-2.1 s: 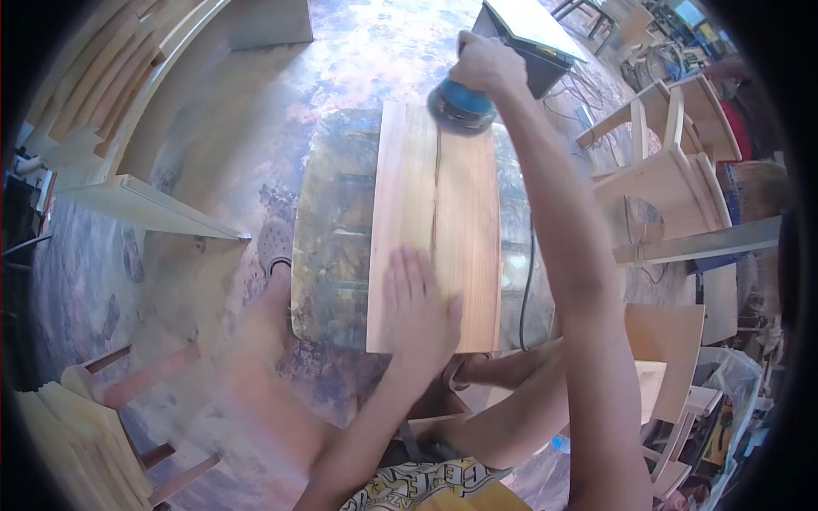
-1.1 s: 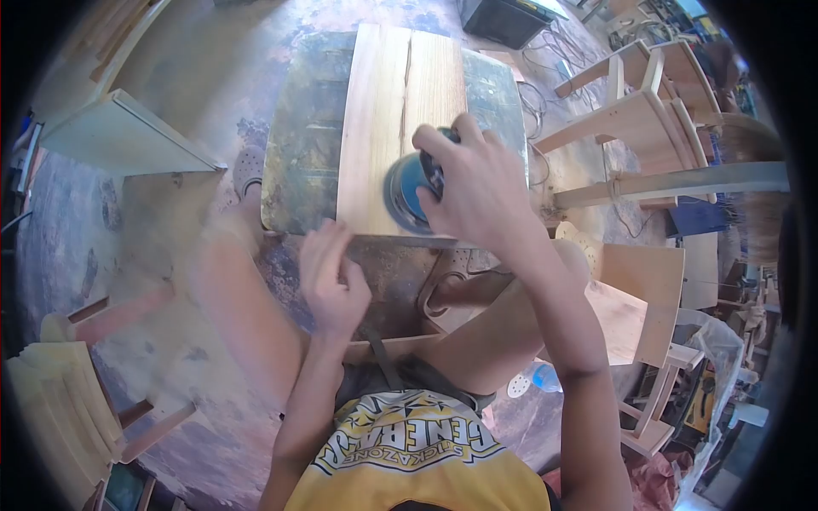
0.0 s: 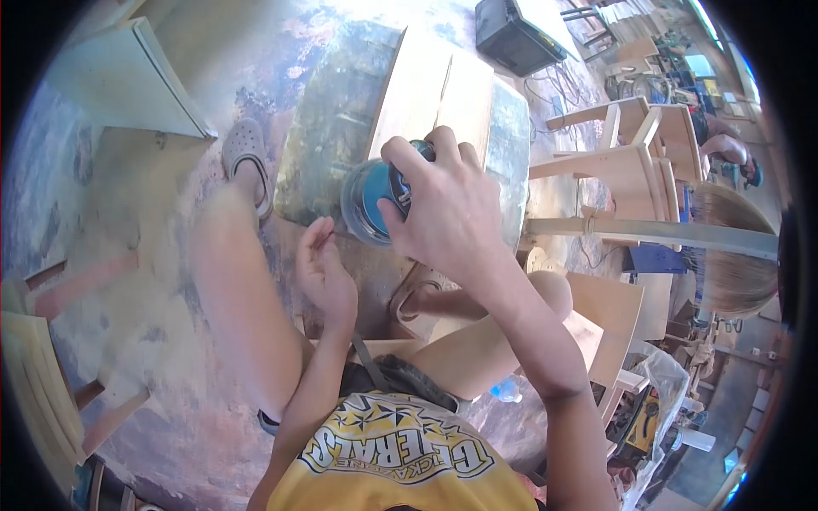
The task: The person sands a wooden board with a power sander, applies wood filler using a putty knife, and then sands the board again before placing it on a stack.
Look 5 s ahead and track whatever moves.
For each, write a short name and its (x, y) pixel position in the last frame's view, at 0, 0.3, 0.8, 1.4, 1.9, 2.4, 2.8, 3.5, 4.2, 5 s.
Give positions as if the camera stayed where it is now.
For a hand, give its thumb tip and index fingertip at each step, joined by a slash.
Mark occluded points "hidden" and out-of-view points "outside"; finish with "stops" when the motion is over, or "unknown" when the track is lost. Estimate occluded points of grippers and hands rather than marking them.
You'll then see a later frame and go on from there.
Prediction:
blue orbital sander: (381, 197) (408, 112) (441, 40) (436, 29) (494, 52) (503, 95) (488, 209) (448, 208) (503, 181) (567, 209)
wooden board with dark streak: (432, 118) (430, 148) (429, 136) (430, 139) (433, 129) (445, 142) (450, 145) (514, 160) (512, 156) (529, 180)
left hand: (326, 240)/(320, 216) (367, 226)/(348, 203) (367, 214)/(352, 193) (362, 214)/(360, 197) (358, 215)/(352, 193) (360, 207)/(356, 183) (367, 214)/(349, 185) (377, 121)/(377, 72) (398, 210)/(392, 164) (444, 239)/(431, 188)
right hand: (397, 198)/(399, 161) (424, 98)/(427, 70) (445, 17)/outside (446, 7)/outside (506, 34)/(514, 24) (521, 77)/(521, 55) (502, 193)/(512, 166) (460, 213)/(462, 174) (515, 167)/(523, 137) (580, 205)/(600, 187)

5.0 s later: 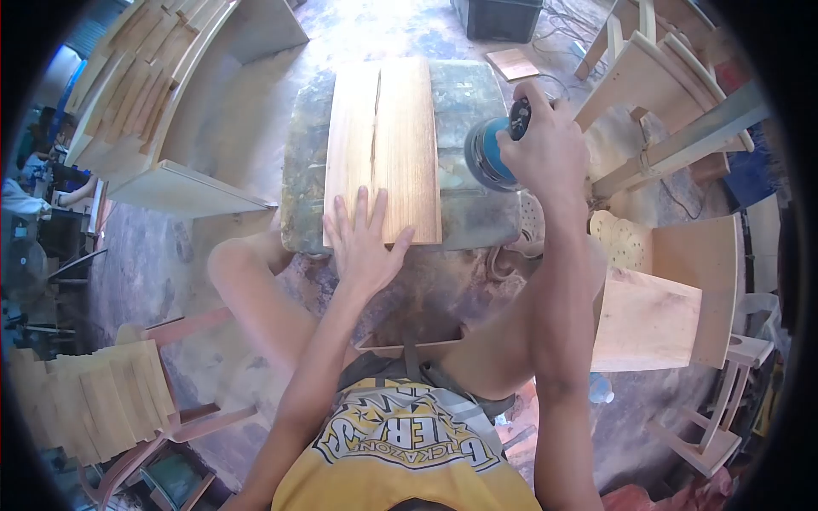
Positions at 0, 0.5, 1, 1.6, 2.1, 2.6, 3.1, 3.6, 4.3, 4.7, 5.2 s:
blue orbital sander: (497, 146) (522, 152) (534, 153) (492, 167) (335, 59) (236, 156) (166, 242) (170, 240) (216, 176) (300, 99) (356, 64)
wooden board with dark streak: (381, 147) (416, 143) (357, 161) (342, 172) (262, 186) (249, 227) (247, 247) (262, 230) (261, 217) (274, 178) (286, 153)
left hand: (407, 230)/(378, 191) (457, 197)/(394, 147) (289, 221)/(253, 225) (278, 226)/(265, 226) (312, 219)/(278, 199) (305, 221)/(282, 196) (295, 222)/(278, 207) (306, 223)/(292, 204) (312, 224)/(291, 202) (310, 227)/(288, 200) (309, 232)/(284, 203)
right hand: (512, 132)/(524, 98) (540, 136)/(556, 103) (550, 140)/(567, 110) (511, 140)/(531, 108) (345, 9)/outside (233, 136)/(198, 111) (169, 229)/(143, 207) (167, 220)/(145, 198) (220, 159)/(192, 127) (307, 77)/(288, 42) (362, 36)/(343, 3)

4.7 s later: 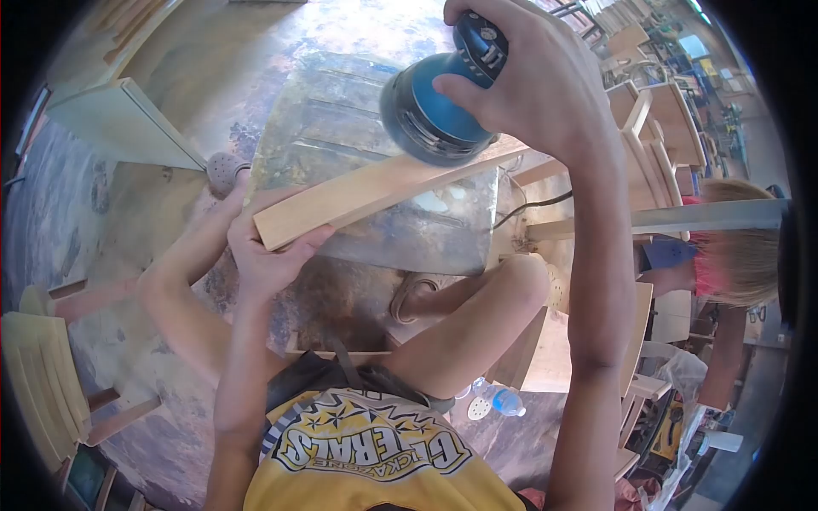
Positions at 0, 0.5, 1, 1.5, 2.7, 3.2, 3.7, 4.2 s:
blue orbital sander: (442, 100) (493, 97) (525, 99) (554, 97) (569, 104) (469, 97) (199, 202) (245, 202)
wooden board with dark streak: (390, 183) (404, 176) (408, 181) (418, 175) (409, 176) (390, 186) (353, 212) (313, 240)
left hand: (327, 229)/(307, 188) (326, 235)/(302, 190) (315, 252)/(307, 197) (324, 244)/(309, 185) (305, 240)/(277, 191) (322, 237)/(303, 192) (308, 240)/(288, 192) (329, 246)/(306, 193)
right hand: (469, 84)/(476, 34) (519, 77)/(528, 37) (551, 78)/(556, 51) (576, 79)/(589, 62) (583, 84)/(602, 72) (486, 79)/(504, 38) (208, 174)/(163, 120) (260, 146)/(213, 96)

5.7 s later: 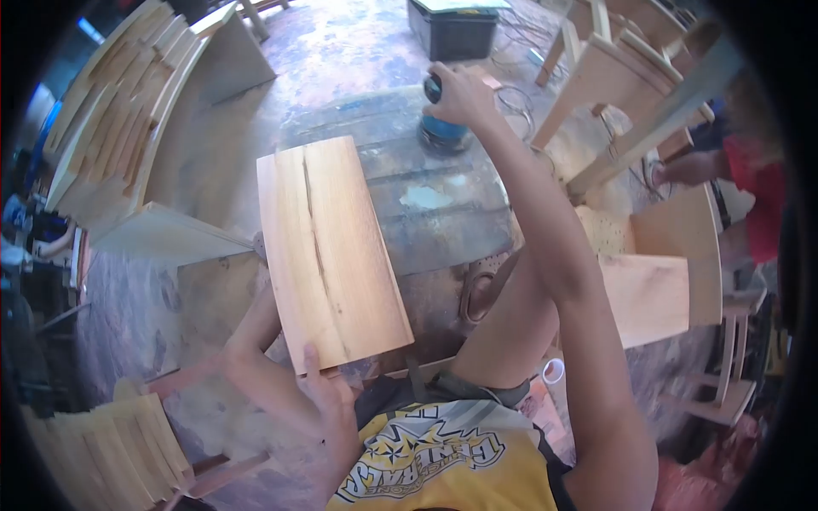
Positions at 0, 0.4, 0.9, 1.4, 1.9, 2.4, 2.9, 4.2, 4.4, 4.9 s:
blue orbital sander: (444, 124) (454, 120) (449, 158) stops
wooden board with dark streak: (330, 253) (345, 238) (318, 229) (314, 214) (305, 211) (298, 213) (285, 202) (444, 296) (523, 340) (448, 299)
wide metal putty scraper: hidden hidden (580, 437) (504, 414) (516, 397) (512, 420) (514, 431) (534, 418) (517, 433) (520, 420)
left hand: (308, 344)/(309, 330) (306, 323)/(310, 314) (452, 70)/(443, 73) (413, 89)/(406, 90) (406, 76)/(401, 72) (412, 81)/(397, 64) (398, 79)/(385, 70) (542, 203)/(519, 168) (601, 290)/(570, 246) (551, 213)/(524, 178)
right hand: (435, 103)/(431, 69) (463, 132)/(463, 102) (554, 285)/(557, 288) (503, 420)/(494, 424) (511, 414)/(507, 424) (510, 427)/(513, 426) (524, 430)/(523, 430) (523, 431)/(532, 416) (522, 436)/(530, 427) (530, 419)/(528, 413)

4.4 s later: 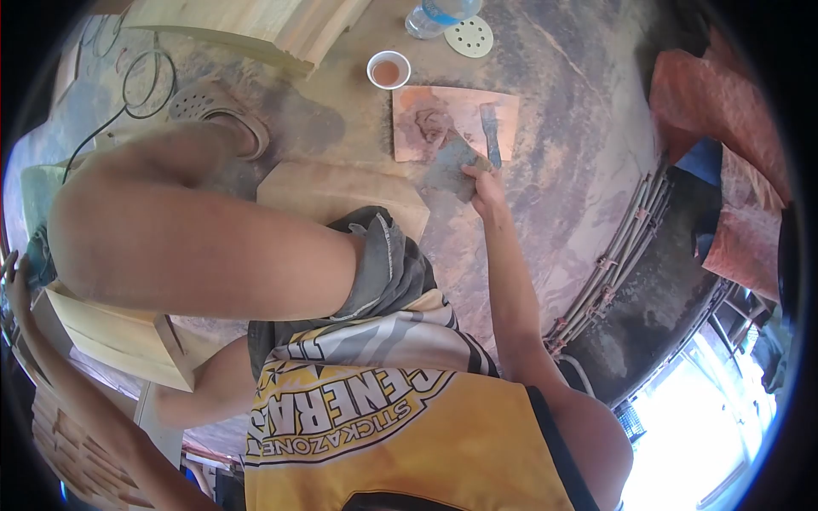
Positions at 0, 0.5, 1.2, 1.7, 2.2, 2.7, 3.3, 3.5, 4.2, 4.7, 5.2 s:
wooden board with dark streak: (118, 335) (117, 339) (124, 342) (126, 348) (124, 350) (122, 341) (120, 339) (119, 337) (136, 309) (116, 355) (151, 382)
wide metal putty scraper: (452, 167) (446, 145) (455, 149) (440, 166) (465, 135) (461, 148) (466, 142) (443, 168) (496, 147) (56, 433) (138, 443)
right hand: (463, 164)/(462, 144) (455, 132)/(449, 127) (457, 162)/(440, 138) (455, 152)/(450, 143) (456, 155)/(446, 134) (466, 161)/(452, 141) (449, 162)/(446, 138) (454, 178)/(449, 151) (536, 137)/(521, 103) unknown

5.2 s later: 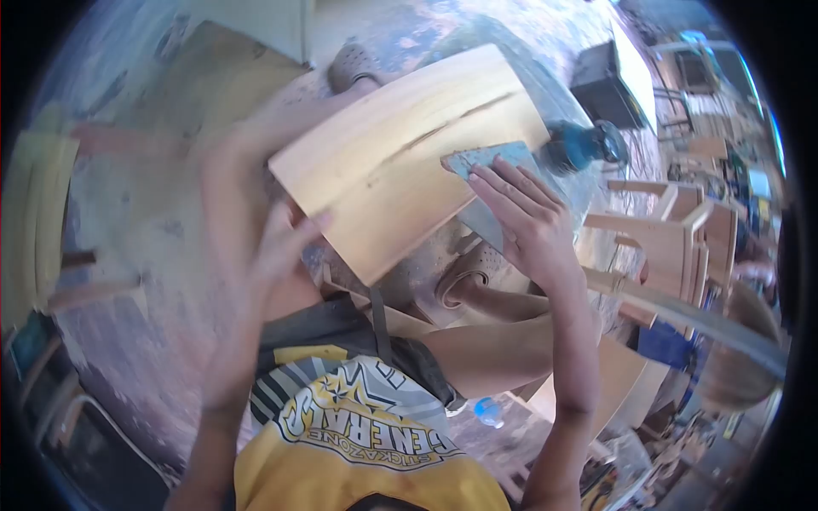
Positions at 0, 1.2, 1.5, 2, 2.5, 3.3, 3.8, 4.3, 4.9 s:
wooden board with dark streak: (409, 153) (413, 173) (408, 173) (410, 174) (410, 179) (412, 179) stops
wide metal putty scraper: (492, 181) (468, 169) (465, 168) (461, 163) (470, 175) (474, 163) (520, 175) (509, 166) (539, 180)
left hand: (331, 205)/(325, 184) (293, 118)/(311, 118) (304, 119)/(313, 117) (307, 120)/(312, 117) (305, 119)/(311, 117) (306, 119)/(314, 122) (292, 124)/(301, 129) (302, 124)/(318, 130) (303, 123)/(303, 129)
right hand: (508, 213)/(477, 173) (467, 201)/(444, 168) (460, 199)/(434, 160) (464, 199)/(426, 155) (467, 218)/(436, 177) (505, 198)/(463, 160) (526, 214)/(502, 170) (538, 207)/(501, 172) (542, 214)/(516, 177)

